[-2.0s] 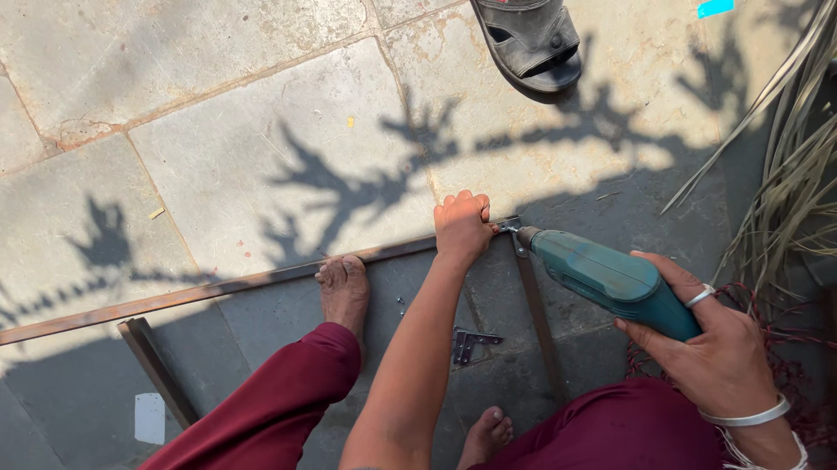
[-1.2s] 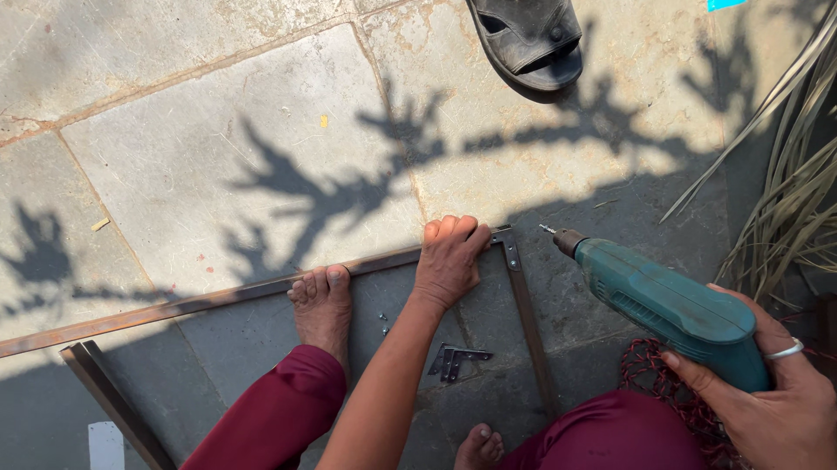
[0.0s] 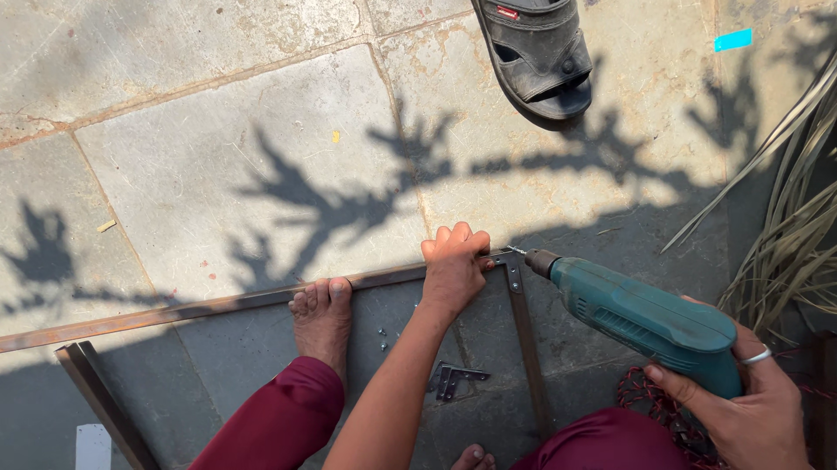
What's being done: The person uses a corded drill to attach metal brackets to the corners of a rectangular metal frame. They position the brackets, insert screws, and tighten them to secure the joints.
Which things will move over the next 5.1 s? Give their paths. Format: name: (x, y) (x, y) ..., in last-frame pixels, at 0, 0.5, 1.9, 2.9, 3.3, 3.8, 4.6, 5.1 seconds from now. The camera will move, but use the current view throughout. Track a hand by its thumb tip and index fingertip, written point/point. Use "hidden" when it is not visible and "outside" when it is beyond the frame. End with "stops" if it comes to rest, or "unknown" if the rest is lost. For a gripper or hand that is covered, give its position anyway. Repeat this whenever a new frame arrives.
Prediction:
teal corded drill: (641, 317) (636, 251) stops
left hand: (490, 264)/(484, 256) (490, 265)/(486, 259) (492, 275)/(488, 258) (486, 278)/(484, 267) (492, 278)/(490, 272) (489, 278)/(485, 271) stops
right hand: (665, 370)/(683, 310) (651, 281)/(632, 260) (505, 294)/(513, 267) (499, 294)/(515, 275) (509, 302)/(520, 281) stops

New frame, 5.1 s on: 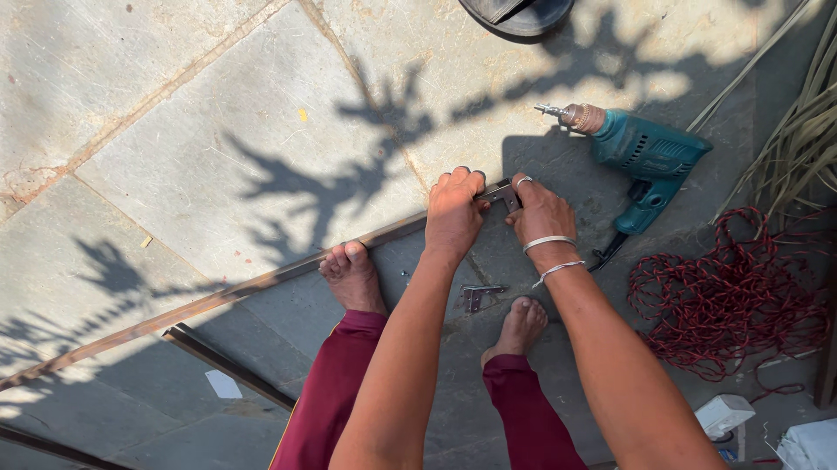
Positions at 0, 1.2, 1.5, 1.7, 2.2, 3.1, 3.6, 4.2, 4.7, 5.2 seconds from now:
teal corded drill: (645, 153) (642, 150) (642, 147) (642, 137) (669, 236) (568, 294) (559, 290) (537, 286) stops
left hand: (486, 204)/(480, 190) (484, 200)/(455, 190) stops
right hand: (512, 213)/(517, 189) (671, 173)/(674, 181) (643, 174)/(660, 165) (648, 163)/(639, 162) (663, 293)/(673, 248) (585, 346)/(617, 320) (578, 336)/(609, 309) (554, 347)/(575, 268) (555, 346)/(574, 266) (571, 351)/(577, 263)

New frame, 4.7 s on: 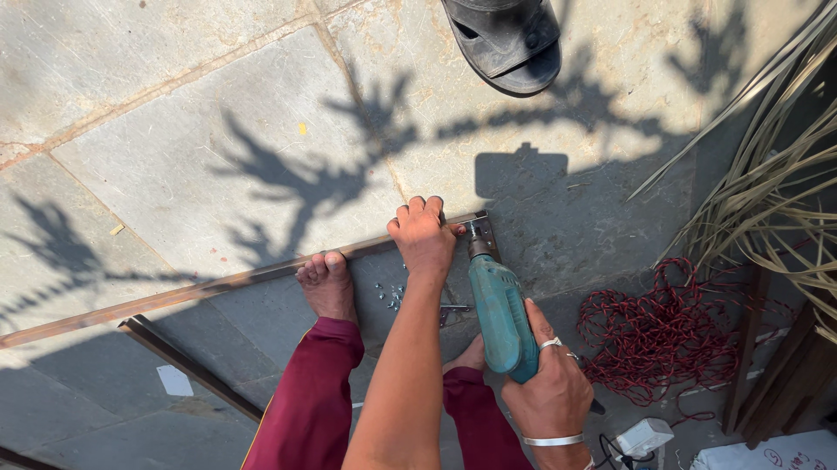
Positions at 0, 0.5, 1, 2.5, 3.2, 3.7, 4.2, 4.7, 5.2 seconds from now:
teal corded drill: (502, 313) (505, 310) (501, 312) (500, 314) (503, 313) (503, 313) (503, 314) (500, 303) (498, 292)
right hand: (512, 366)/(536, 296) (525, 372)/(538, 293) (523, 373)/(532, 293) (526, 375)/(531, 299) (532, 374)/(536, 337) (537, 372)/(538, 328) (538, 365)/(522, 286) (534, 355)/(520, 276) (533, 348)/(525, 267)

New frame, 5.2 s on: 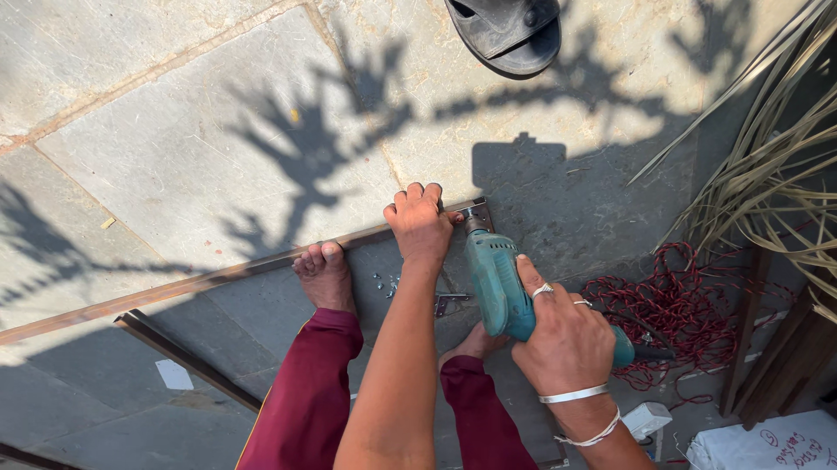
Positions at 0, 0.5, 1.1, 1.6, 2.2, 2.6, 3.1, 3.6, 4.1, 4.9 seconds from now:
teal corded drill: (500, 281) (501, 282) (528, 344) (511, 353) (497, 352) (488, 351) (492, 349) (467, 320) (468, 314) (474, 306)
small silver screw: hidden hidden hidden hidden (421, 259) (419, 264) (423, 259) (438, 218) (443, 217) hidden
left hand: (462, 216)/(438, 198) (462, 215)/(438, 197) (421, 234)/(406, 225) (391, 276)/(386, 266) (412, 251)/(415, 255) (412, 253)/(418, 257) (419, 250)/(424, 256) (437, 208)/(447, 214) (441, 210)/(450, 215) (435, 214)/(436, 211)
right hand: (535, 337)/(527, 254) (543, 337)/(530, 257) (507, 393)/(556, 351) (504, 403)/(537, 353) (492, 404)/(522, 348) (484, 405)/(509, 349) (484, 396)/(493, 367) (473, 358)/(496, 314) (466, 355)/(497, 309) (478, 355)/(509, 295)

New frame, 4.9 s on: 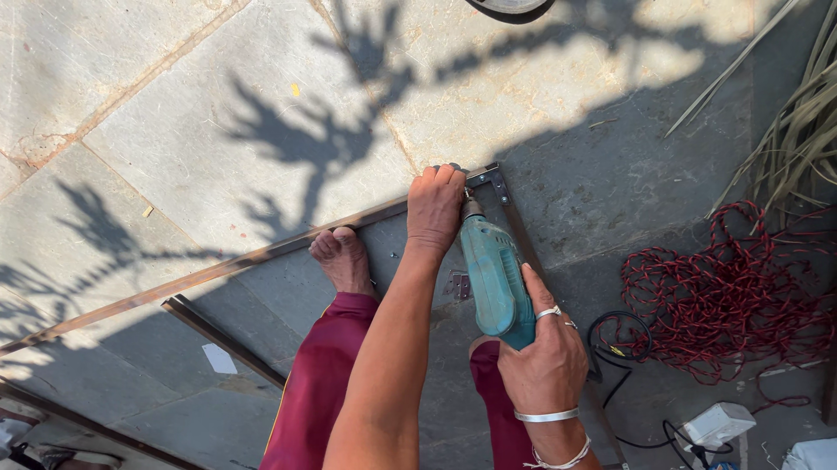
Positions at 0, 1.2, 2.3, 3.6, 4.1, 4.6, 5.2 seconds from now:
teal corded drill: (494, 277) (473, 276) (514, 308) (533, 348) (531, 359) (520, 299) (512, 283)
small silver screw: hidden hidden hidden (468, 248) (455, 265) (501, 192) (497, 182)
left hand: (457, 188)/(458, 185) (485, 232)/(490, 254) (417, 249)/(410, 252) (455, 242)/(465, 235) (447, 262)/(457, 261) (493, 189)/(497, 193) (480, 183)/(492, 207)
right hand: (502, 331)/(532, 263) (497, 332)/(501, 255) (520, 374)/(552, 298) (522, 401)/(553, 348) (539, 408)/(563, 347) (526, 346)/(555, 295) (530, 344)/(547, 270)

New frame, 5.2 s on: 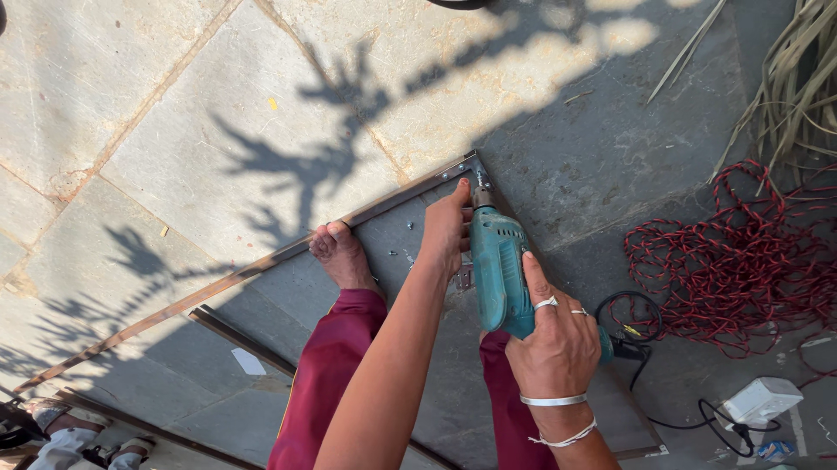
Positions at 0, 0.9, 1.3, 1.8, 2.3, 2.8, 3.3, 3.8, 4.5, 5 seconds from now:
teal corded drill: (501, 269) (492, 253) (494, 257) (503, 250) (520, 251) (615, 336) (545, 355) (459, 458) (431, 468) (410, 455)
left hand: (466, 173)/(483, 195) (514, 212)/(507, 234) (510, 221)/(491, 237) (509, 209)/(513, 222) (489, 210)/(482, 222) (461, 197)/(449, 172) (449, 249)/(444, 264) (419, 405)/(413, 392) (422, 439)/(422, 421) (407, 442)/(403, 421)
right hand: (526, 328)/(532, 252) (524, 306)/(522, 233) (525, 306)/(520, 239) (535, 291)/(521, 221) (556, 304)/(545, 228) (604, 384)/(642, 328) (560, 404)/(576, 342) outside/(483, 435) (437, 267)/(448, 244) (387, 255)/(393, 221)

